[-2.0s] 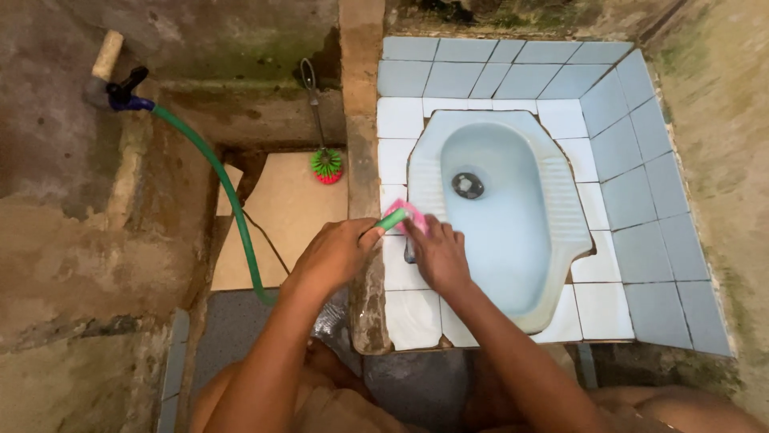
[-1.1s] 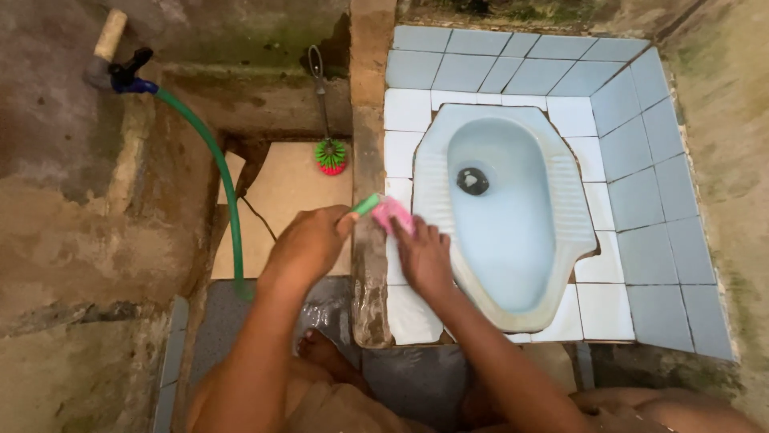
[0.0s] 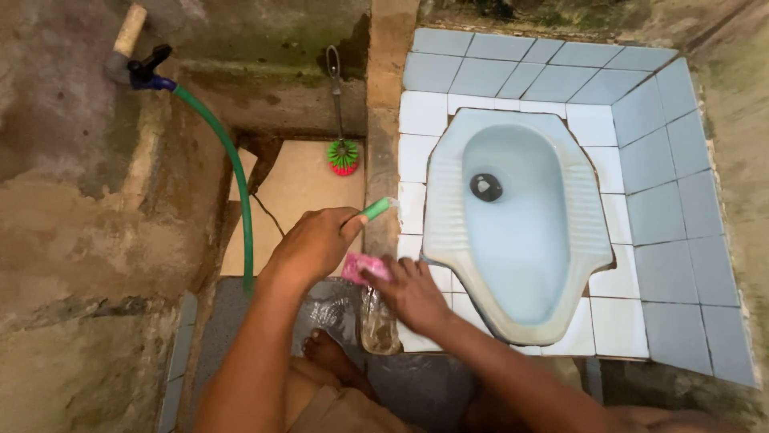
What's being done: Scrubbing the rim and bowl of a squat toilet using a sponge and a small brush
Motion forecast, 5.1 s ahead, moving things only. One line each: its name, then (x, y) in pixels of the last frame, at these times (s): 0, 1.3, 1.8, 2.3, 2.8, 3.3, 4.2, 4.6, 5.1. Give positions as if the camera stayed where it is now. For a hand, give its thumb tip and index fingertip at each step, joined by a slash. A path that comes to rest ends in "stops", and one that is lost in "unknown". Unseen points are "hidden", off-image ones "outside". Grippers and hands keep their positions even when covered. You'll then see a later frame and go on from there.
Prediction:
pink scrub brush: (367, 269) (447, 163) (445, 154) (441, 276) (415, 242) (452, 292) (427, 272) (426, 205) (437, 247)
green water hose: (248, 229) (279, 197) (271, 195) (265, 223) (265, 235) (263, 237) (263, 233) (269, 232) (270, 225)
left hand: (360, 222)/(364, 234) (432, 192)/(435, 192) (410, 191)/(413, 193) (415, 241)/(416, 249) (410, 252)/(409, 260) (410, 258)/(406, 267) (404, 255)/(405, 259) (405, 249)/(406, 251) (408, 238)/(411, 237)
right hand: (386, 288)/(363, 268) (458, 188)/(452, 170) (457, 179)/(444, 153) (464, 295)/(438, 277) (422, 269)/(409, 253) (466, 317)/(451, 292) (440, 299)/(425, 273) (437, 229)/(422, 208) (456, 270)/(434, 247)

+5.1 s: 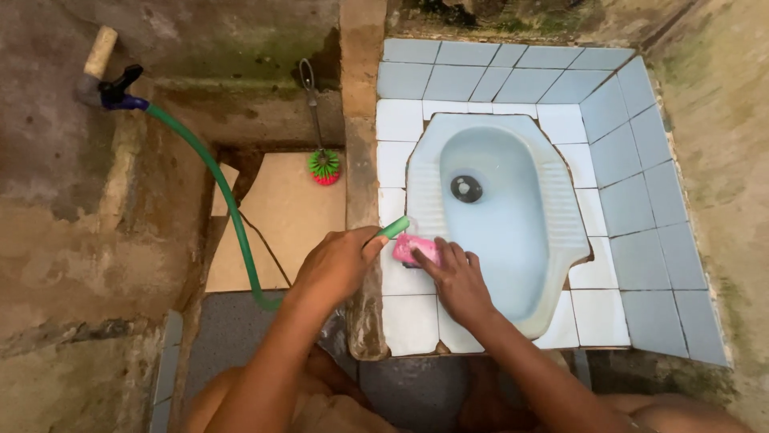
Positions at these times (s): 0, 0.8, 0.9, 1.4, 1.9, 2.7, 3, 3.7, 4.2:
pink scrub brush: (417, 250) (413, 242) (414, 244) (412, 170) (409, 194) (419, 148) (423, 170) (423, 156) (418, 219)
green water hose: (243, 237) (245, 223) (246, 222) (243, 213) (242, 210) (245, 198) (246, 196) (243, 199) (242, 204)
left hand: (381, 241)/(386, 241) (386, 221)/(387, 220) (386, 221)/(388, 222) (381, 194)/(384, 193) (380, 180)/(380, 175) (387, 170)/(386, 163) (385, 171)/(385, 164) (388, 180)/(388, 174) (391, 193)/(390, 183)
right hand: (437, 272)/(414, 250) (430, 260)/(410, 242) (431, 264)/(412, 246) (420, 192)/(416, 179) (419, 215)/(406, 196) (428, 173)/(420, 156) (427, 192)/(415, 173) (433, 183)/(423, 160) (434, 242)/(414, 220)

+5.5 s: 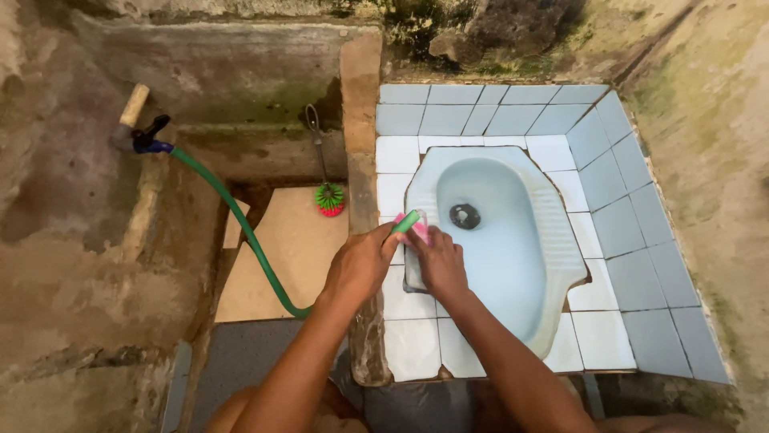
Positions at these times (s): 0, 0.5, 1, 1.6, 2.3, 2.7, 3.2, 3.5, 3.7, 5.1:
pink scrub brush: (415, 230) (411, 262) (402, 264) (396, 211) (385, 247) (390, 223) (411, 286) (397, 264) (406, 276) (437, 267)
green water hose: (256, 245) (252, 254) (239, 254) (237, 252) (235, 249) (232, 253) (243, 252) (254, 261) (255, 261) (255, 248)
left hand: (397, 236)/(398, 228) (385, 235)/(387, 228) (365, 243)/(370, 242) (358, 233)/(362, 242) (355, 235)/(363, 241) (353, 237)/(359, 247) (369, 243)/(374, 249) (383, 251)/(388, 257) (386, 257)/(391, 263) (387, 240)/(393, 241)
right hand: (422, 257)/(407, 232) (426, 285)/(410, 262) (419, 285)/(401, 265) (405, 238)/(396, 219) (400, 270)/(385, 250) (397, 246)/(389, 228) (421, 311)/(407, 287) (402, 287)/(387, 264) (422, 298)/(402, 276) (450, 288)/(432, 265)

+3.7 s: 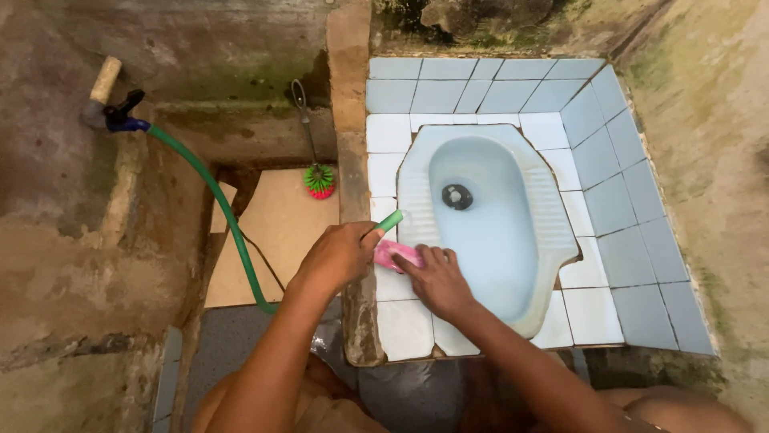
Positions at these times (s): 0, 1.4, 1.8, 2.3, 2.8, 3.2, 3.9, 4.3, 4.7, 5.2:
pink scrub brush: (398, 256) (429, 247) (412, 186) (410, 157) (424, 201) (423, 254) (408, 221) (405, 174) (406, 168) (404, 224)
green water hose: (240, 242) (240, 228) (245, 214) (249, 204) (244, 215) (242, 226) (241, 223) (240, 206) (240, 209) (237, 223)
left hand: (377, 236)/(382, 243) (378, 219)/(384, 220) (382, 196)/(385, 192) (382, 179)/(384, 175) (386, 198)/(387, 194) (392, 226)/(396, 224) (386, 218)/(390, 215) (375, 200)/(379, 198) (375, 199)/(379, 198) (378, 208)/(381, 209)
right hand: (414, 278)/(394, 257) (442, 268)/(424, 245) (421, 203)/(414, 194) (427, 175)/(407, 151) (440, 216)/(419, 192) (449, 272)/(415, 249) (415, 235)/(403, 219) (417, 193)/(401, 166) (418, 187)/(405, 164) (414, 238)/(402, 225)

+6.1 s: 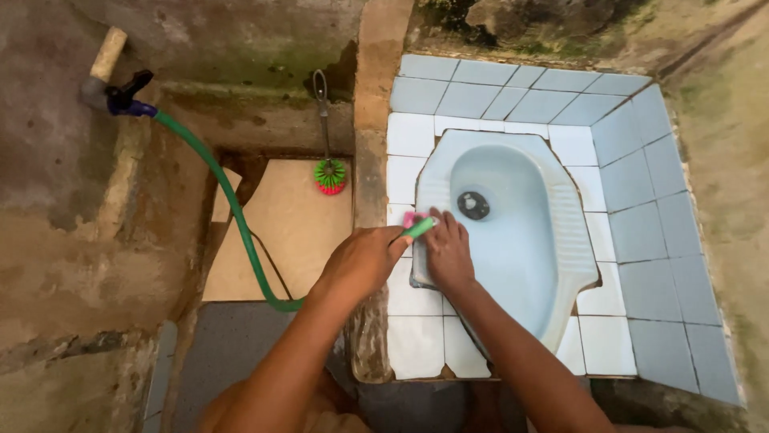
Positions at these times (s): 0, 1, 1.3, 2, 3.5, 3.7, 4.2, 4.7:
pink scrub brush: (419, 221) (444, 198) (437, 249) (420, 252) (438, 196) (429, 220) (429, 254) (441, 287)
green water hose: (245, 233) (250, 225) (252, 234) (250, 237) (243, 229) (245, 235) (242, 250) (243, 254)
left hand: (406, 238)/(408, 243) (404, 219)/(406, 217) (411, 236)/(411, 232) (406, 238)/(408, 243) (394, 223)/(396, 220) (397, 231)/(398, 227) (400, 256)/(402, 257) (400, 263)/(404, 261)
right hand: (431, 240)/(421, 219) (455, 218)/(436, 192) (446, 263)/(426, 240) (433, 267)/(410, 246) (447, 214)/(430, 187) (439, 238)/(422, 218) (443, 269)/(416, 245) (457, 302)/(427, 283)

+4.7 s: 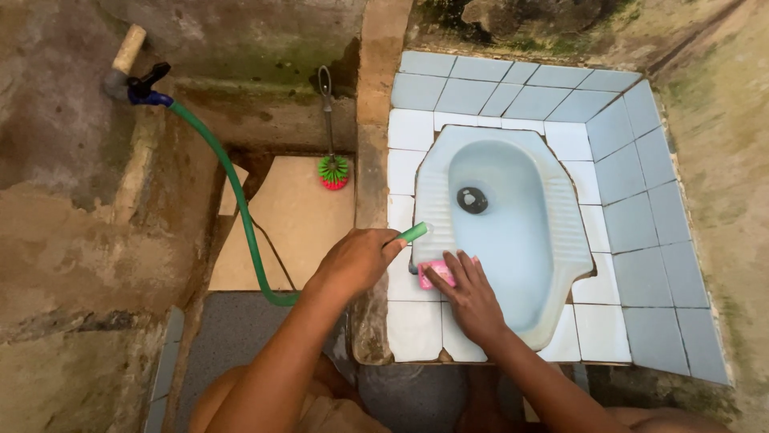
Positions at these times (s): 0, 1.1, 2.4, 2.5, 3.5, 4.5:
pink scrub brush: (440, 274) (427, 175) (437, 282) (434, 275) (426, 255) (438, 216)
green water hose: (250, 231) (258, 202) (257, 227) (254, 227) (244, 230) (272, 212)
left hand: (398, 242)/(403, 242) (401, 197)/(402, 194) (410, 244)/(411, 247) (410, 244)/(411, 244) (400, 247)/(403, 254) (426, 221)/(425, 220)
right hand: (455, 288)/(425, 270) (439, 190)/(421, 165) (456, 296)/(423, 276) (449, 289)/(418, 268) (441, 268)/(415, 250) (447, 231)/(437, 217)

